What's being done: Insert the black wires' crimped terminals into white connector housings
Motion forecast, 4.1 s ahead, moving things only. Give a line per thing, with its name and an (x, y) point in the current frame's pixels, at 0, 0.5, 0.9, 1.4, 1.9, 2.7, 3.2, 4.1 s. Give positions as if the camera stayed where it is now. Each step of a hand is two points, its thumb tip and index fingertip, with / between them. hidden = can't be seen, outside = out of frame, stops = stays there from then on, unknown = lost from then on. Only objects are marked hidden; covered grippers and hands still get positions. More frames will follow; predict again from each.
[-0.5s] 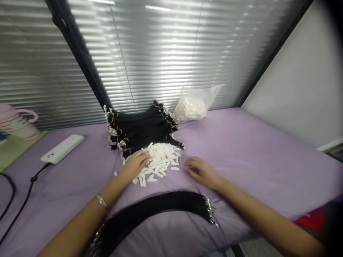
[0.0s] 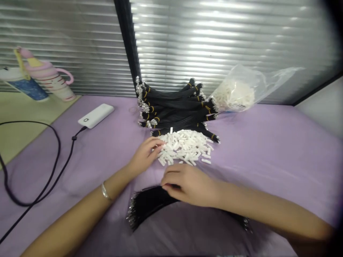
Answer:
white connector housing: hidden (154, 138) (154, 138) (155, 140) (164, 155) (164, 157) (164, 158) (164, 160)
black crimped wires: hidden hidden hidden (142, 181) (195, 171) (178, 153) stops
left hand: (162, 147)/(166, 145) (153, 140)/(155, 137) (154, 140)/(156, 137) (156, 142)/(157, 139) (162, 154)/(165, 151) (165, 157)/(165, 153) (165, 158)/(165, 154) (166, 160)/(165, 157)
right hand: (167, 187)/(165, 189) (145, 203)/(147, 205) (143, 193)/(142, 194) (147, 182)/(145, 185) (173, 150)/(173, 155) (172, 154)/(173, 158) (172, 154)/(173, 157) (172, 157)/(172, 160)

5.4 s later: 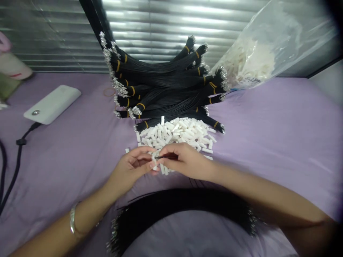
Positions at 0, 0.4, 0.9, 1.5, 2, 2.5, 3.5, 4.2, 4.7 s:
white connector housing: (154, 161) (150, 161) (150, 159) (148, 159) (148, 159) (147, 159) (150, 161) stops
black crimped wires: (170, 156) (189, 182) (182, 171) (180, 173) (181, 171) (159, 152) stops
black crimped wires: hidden hidden hidden hidden (132, 203) (164, 162) (170, 165) stops
left hand: (156, 164)/(157, 155) (153, 171)/(154, 156) (152, 161)/(152, 150) (151, 163)/(151, 153) (151, 162)/(150, 153) (149, 160)/(149, 152) (152, 160)/(151, 154) stops
right hand: (161, 160)/(160, 163) (162, 161)/(162, 166) (133, 237)/(139, 231) (123, 221)/(125, 222) (132, 207)/(134, 208) (159, 165)/(162, 172) (167, 169)/(167, 172) stops

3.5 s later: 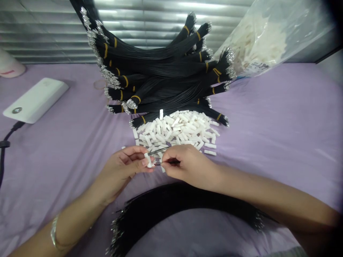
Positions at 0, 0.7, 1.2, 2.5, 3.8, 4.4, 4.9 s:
white connector housing: (148, 160) (149, 160) (149, 161) (150, 162) (150, 162) (274, 136) hidden
black crimped wires: (160, 150) (160, 151) (159, 151) (159, 153) (157, 155) (262, 204) hidden
black crimped wires: (170, 163) (170, 164) (169, 163) (169, 164) (166, 164) (256, 207) hidden
left hand: (150, 159)/(149, 152) (151, 162)/(150, 153) (152, 162)/(150, 154) (153, 162)/(151, 155) (153, 163)/(152, 155) (189, 213)/(188, 177) (169, 202)/(206, 187)
right hand: (167, 167)/(168, 171) (168, 167)/(169, 171) (165, 168)/(167, 172) (166, 168)/(167, 172) (160, 170)/(159, 170) (248, 155)/(238, 167) unknown

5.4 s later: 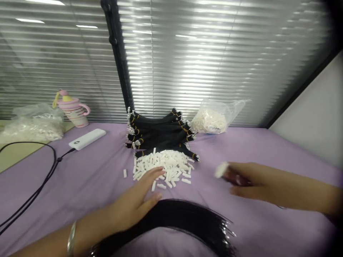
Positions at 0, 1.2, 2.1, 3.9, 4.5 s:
white connector housing: hidden (144, 179) (143, 179) (146, 190) (147, 193)
black crimped wires: hidden (168, 177) (170, 177) (202, 180) (192, 182)
black crimped wires: hidden (171, 179) (173, 180) (207, 187) (197, 191)
left hand: (156, 198)/(164, 175) (146, 181)/(147, 175) (145, 181)/(145, 175) (149, 192)/(148, 185) (151, 197)/(148, 190)

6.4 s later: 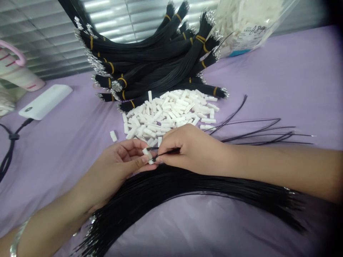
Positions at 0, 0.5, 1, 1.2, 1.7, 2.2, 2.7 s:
black crimped wires: (221, 126) (241, 107) (222, 125) (221, 126) stops
black crimped wires: (233, 138) (262, 123) (234, 133) (233, 133) (232, 136) stops
black crimped wires: (176, 150) (167, 140) (173, 149) (176, 149) (174, 152) (172, 153) (168, 154)
right hand: (161, 157)/(161, 162) (169, 142)/(173, 152) (165, 156)/(173, 159) (166, 156)/(170, 160) (166, 157)/(168, 159) (165, 158)/(168, 160) (159, 159)/(162, 161)

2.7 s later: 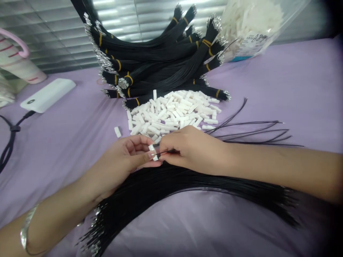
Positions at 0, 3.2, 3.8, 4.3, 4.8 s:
white connector housing: (153, 152) (140, 136) (140, 135) (138, 138) (147, 146)
black crimped wires: (222, 124) (184, 130) (186, 129) (224, 105) (230, 112)
black crimped wires: (233, 135) (190, 136) (194, 134) (245, 123) (245, 124)
black crimped wires: (171, 151) (196, 138) (199, 136) (225, 133) (251, 129)
black crimped wires: hidden (127, 182) (111, 186) (147, 141) (166, 140)
left hand: (162, 155)/(157, 148) (143, 139)/(146, 130) (143, 138)/(145, 130) (143, 138)/(144, 129) (152, 146)/(154, 137)
right hand: (164, 155)/(165, 158) (129, 182)/(132, 188) (111, 191)/(112, 189) (147, 149)/(152, 154) (170, 142)/(171, 149)

